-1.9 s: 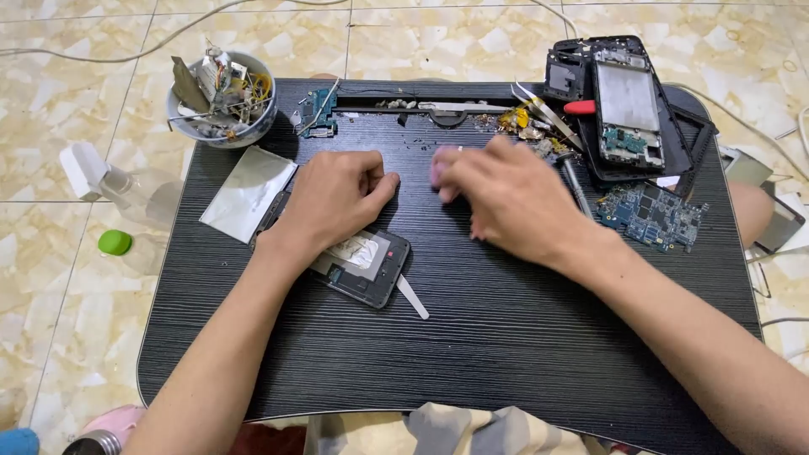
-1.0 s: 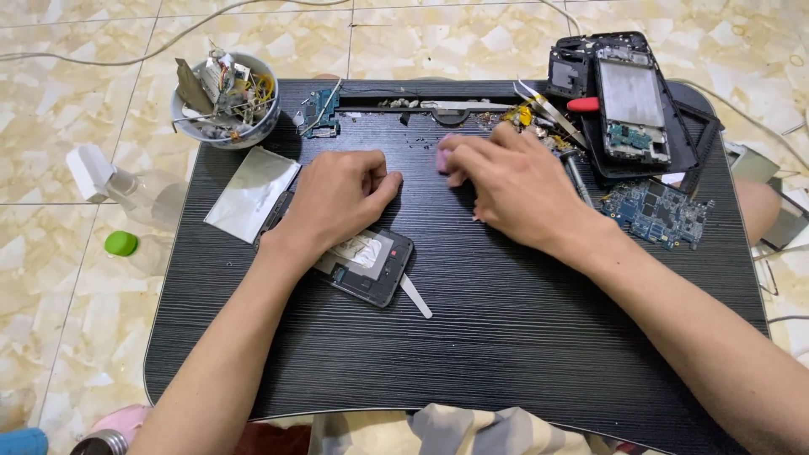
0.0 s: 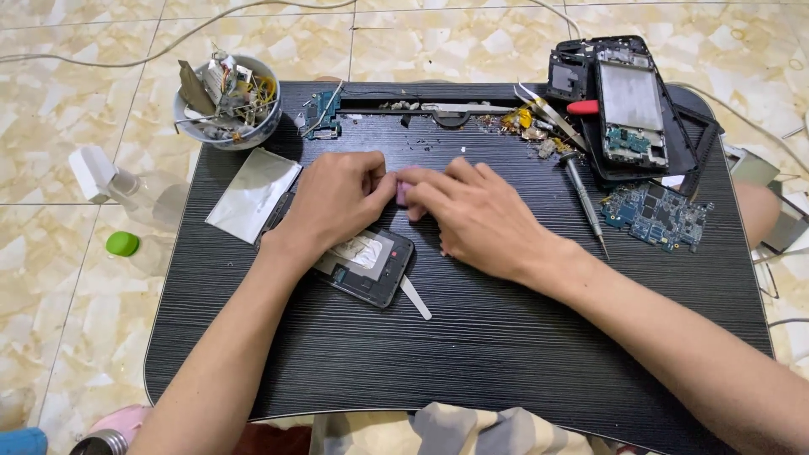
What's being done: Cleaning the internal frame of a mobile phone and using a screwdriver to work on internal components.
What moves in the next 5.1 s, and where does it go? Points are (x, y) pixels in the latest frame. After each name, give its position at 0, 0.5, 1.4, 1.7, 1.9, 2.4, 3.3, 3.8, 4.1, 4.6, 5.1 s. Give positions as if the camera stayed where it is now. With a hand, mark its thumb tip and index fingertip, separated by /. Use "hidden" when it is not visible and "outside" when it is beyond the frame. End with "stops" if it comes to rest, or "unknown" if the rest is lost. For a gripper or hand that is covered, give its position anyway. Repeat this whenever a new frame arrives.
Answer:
pink and purple cloth: (403, 193) (436, 160) (435, 186) (407, 200) (470, 149) (474, 147) (525, 147) stops
black phone with open back: (356, 259) (356, 259) (356, 259) (356, 259) (356, 259) (356, 259) (410, 213) (417, 201) (421, 214) (426, 228) (425, 231)
grey precision screwdriver: (587, 205) (587, 205) (587, 205) (587, 205) (587, 205) (587, 205) (587, 205) (587, 205) (587, 205) (585, 179) (583, 161)
left hand: (390, 178)/(371, 198) (391, 178)/(373, 199) (390, 175)/(374, 196) (386, 171)/(372, 190) (380, 163)/(366, 186) (382, 165)/(365, 188) (415, 179)/(404, 171) (433, 241)/(431, 157) (435, 257)/(430, 179) (443, 268)/(436, 191) (447, 274)/(446, 189)
right hand: (447, 211)/(409, 203) (466, 170)/(447, 172) (452, 213)/(436, 203) (423, 233)/(396, 218) (494, 194)/(447, 157) (495, 186)/(455, 158) (435, 255)/(428, 187) (466, 235)/(466, 176) (493, 199)/(486, 168) (593, 168)/(598, 163) (576, 172)/(611, 181)

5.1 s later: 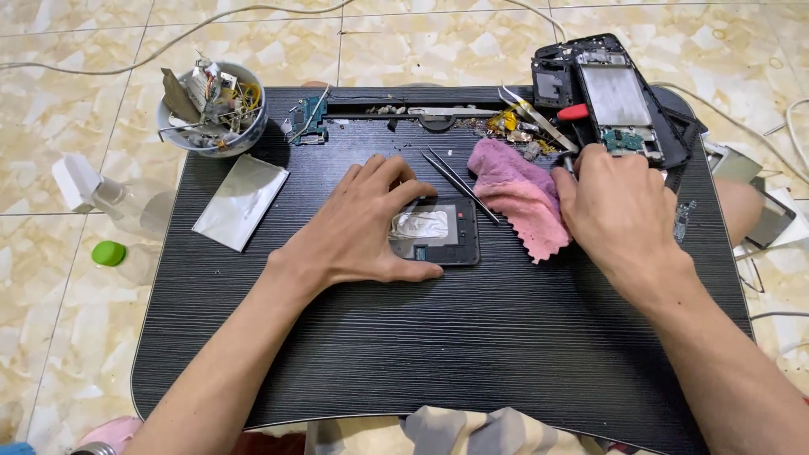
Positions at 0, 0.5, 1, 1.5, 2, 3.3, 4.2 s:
black phone with open back: (413, 233) (413, 226) (414, 224) (412, 223) (421, 235) (407, 249) (411, 244)
grey precision screwdriver: (568, 162) (582, 170) (483, 179) (505, 176) (518, 172) (518, 172) (531, 166)
left hand: (436, 274)/(434, 191) (442, 270)/(429, 192) (435, 269)/(431, 186) (430, 262)/(426, 188) (407, 239)/(421, 196) (440, 220)/(401, 155) (451, 266)/(415, 168)
right hand: (561, 173)/(595, 181) (597, 122)/(593, 135) (482, 186)/(512, 121) (507, 169)/(545, 115) (510, 172)/(545, 118) (510, 170)/(545, 116) (493, 179)/(557, 104)

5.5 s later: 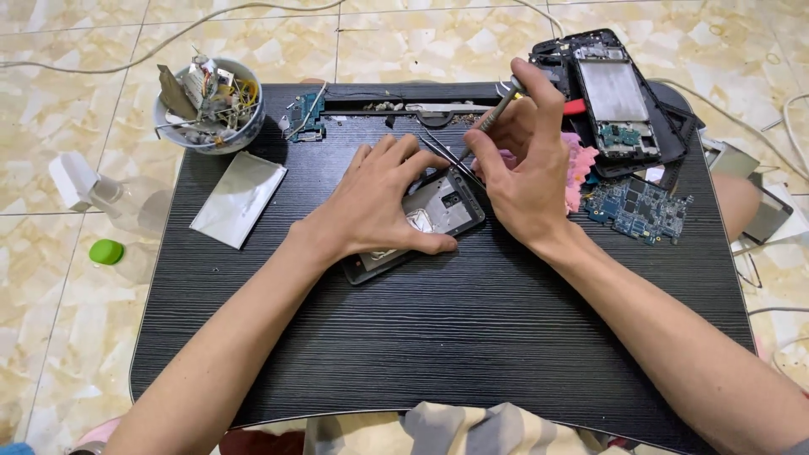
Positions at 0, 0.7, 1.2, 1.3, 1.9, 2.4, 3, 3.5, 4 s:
grey precision screwdriver: (489, 121) (467, 127) (471, 125) (471, 126) (472, 131) (472, 127) (476, 124) (473, 125) (481, 120)
right hand: (469, 134)/(514, 63) (453, 145)/(471, 76) (448, 144)/(480, 74) (454, 143)/(482, 73) (457, 154)/(482, 77) (461, 146)/(488, 65) (459, 140)/(494, 64) (463, 154)/(488, 68) (462, 155)/(497, 62)

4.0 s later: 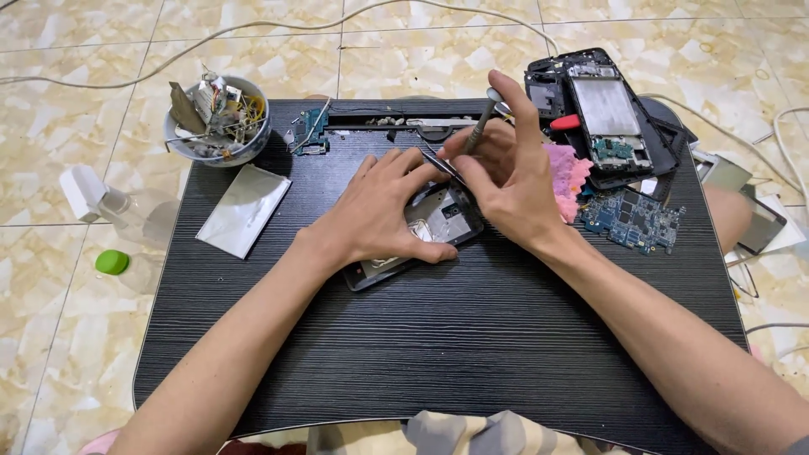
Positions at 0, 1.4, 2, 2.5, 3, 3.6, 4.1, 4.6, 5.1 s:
right hand: (460, 166)/(493, 77) (450, 160)/(470, 94) (459, 164)/(482, 91) (461, 163)/(487, 89) (465, 166)/(487, 85) (451, 165)/(485, 82) (455, 162)/(491, 76) (459, 160)/(489, 80) (464, 161)/(482, 85)

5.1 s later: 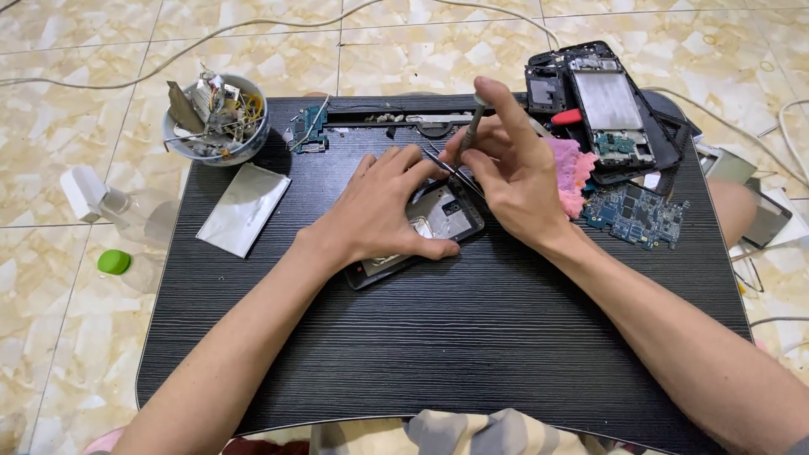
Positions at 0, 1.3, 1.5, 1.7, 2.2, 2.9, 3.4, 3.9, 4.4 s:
grey precision screwdriver: (470, 134) (475, 130) (477, 127) (485, 125) (495, 118) (511, 110) (502, 116) (514, 114) (461, 149)
left hand: (452, 254)/(440, 178) (454, 252)/(443, 177) (455, 253)/(442, 177) (453, 251)/(440, 175) (459, 250)/(439, 171) (447, 173)/(442, 172) (400, 158)/(396, 149) (386, 160)/(386, 155) (389, 176)/(402, 170)
right hand: (463, 158)/(479, 81) (464, 159)/(487, 79) (456, 156)/(492, 74) (472, 150)/(500, 71) (484, 138)/(523, 60) (487, 125)/(554, 59) (481, 131)/(539, 61) (488, 133)/(553, 57) (444, 173)/(489, 92)

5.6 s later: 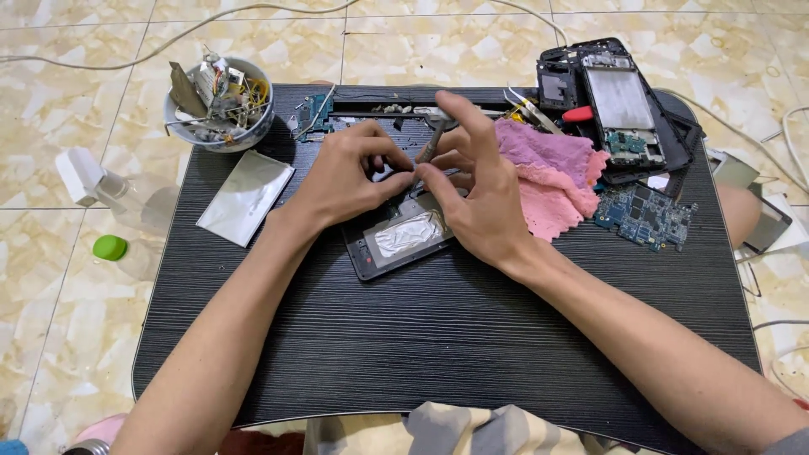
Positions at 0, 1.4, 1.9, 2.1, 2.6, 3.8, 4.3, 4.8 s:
grey precision screwdriver: (429, 150) (421, 158) (418, 163) stops
right hand: (420, 172)/(445, 97) (413, 181)/(420, 111) (405, 188)/(415, 116) (407, 181)/(413, 112) (411, 183)/(416, 115) (405, 184)/(409, 120) (413, 184)/(412, 120) (414, 183)/(415, 109)

